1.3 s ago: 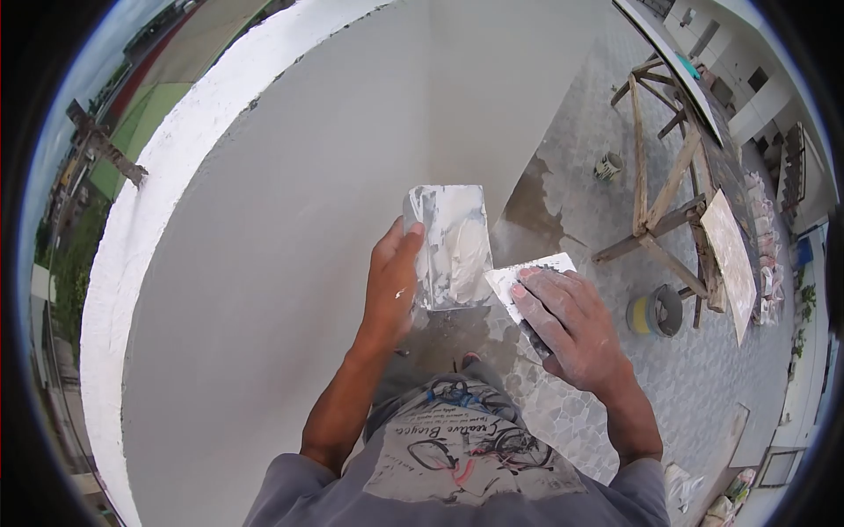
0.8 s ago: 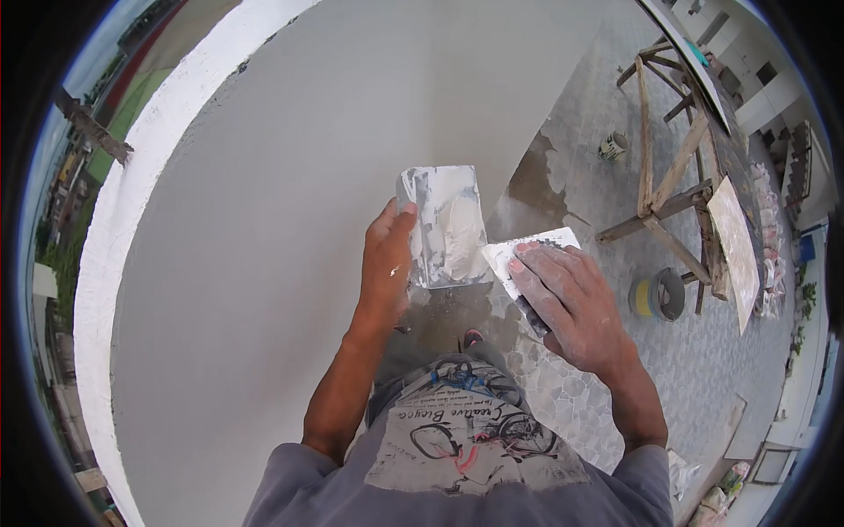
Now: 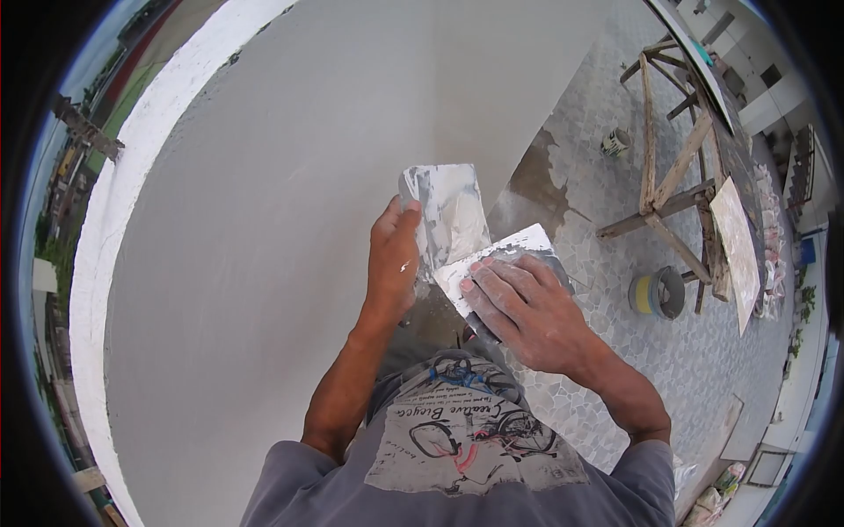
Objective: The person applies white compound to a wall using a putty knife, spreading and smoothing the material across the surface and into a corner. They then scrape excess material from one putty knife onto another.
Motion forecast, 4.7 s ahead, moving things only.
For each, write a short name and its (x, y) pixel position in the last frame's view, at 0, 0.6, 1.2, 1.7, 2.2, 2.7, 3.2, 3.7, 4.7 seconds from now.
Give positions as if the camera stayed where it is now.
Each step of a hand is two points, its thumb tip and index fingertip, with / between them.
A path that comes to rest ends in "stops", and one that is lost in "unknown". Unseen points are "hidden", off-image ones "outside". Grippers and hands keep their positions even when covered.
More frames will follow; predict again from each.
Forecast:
wide putty knife loaded with white compound: (444, 219) (447, 217) (444, 224) (442, 223) (439, 227) (441, 224) (442, 224) (437, 232) (456, 272)
wide putty knife with dark grip: (504, 279) (538, 283) (617, 58) (594, 43) (568, 83) (570, 130) (589, 20) (556, 66) outside
left hand: (415, 203)/(428, 194) (415, 201)/(430, 189) (412, 207)/(426, 195) (411, 207)/(424, 197) (408, 213)/(418, 205) (409, 210)/(418, 200) (411, 209)/(421, 200) (407, 224)/(414, 212) (431, 269)/(429, 266)
right hand: (495, 320)/(477, 286) (562, 296)/(530, 268) (634, 86)/(622, 44) (558, 50)/(557, 20) (554, 99)/(537, 56) (553, 150)/(541, 117) (557, 32)/outside (541, 89)/(517, 52) outside

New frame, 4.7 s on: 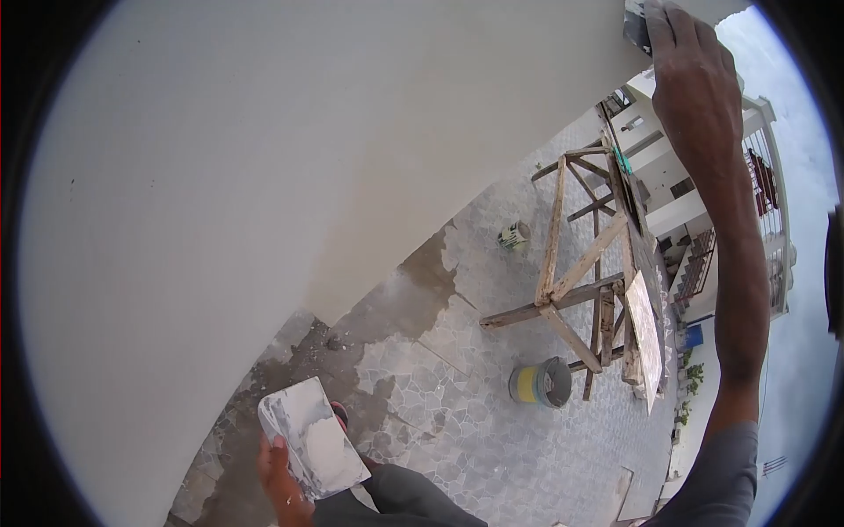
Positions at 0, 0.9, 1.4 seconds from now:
wide putty knife with dark grip: (666, 21) (593, 112) outside
left hand: (277, 438)/(276, 417) (265, 453)/(269, 430) (276, 456)/(286, 443)
right hand: (668, 56)/(661, 25) (571, 128)/(565, 94) outside

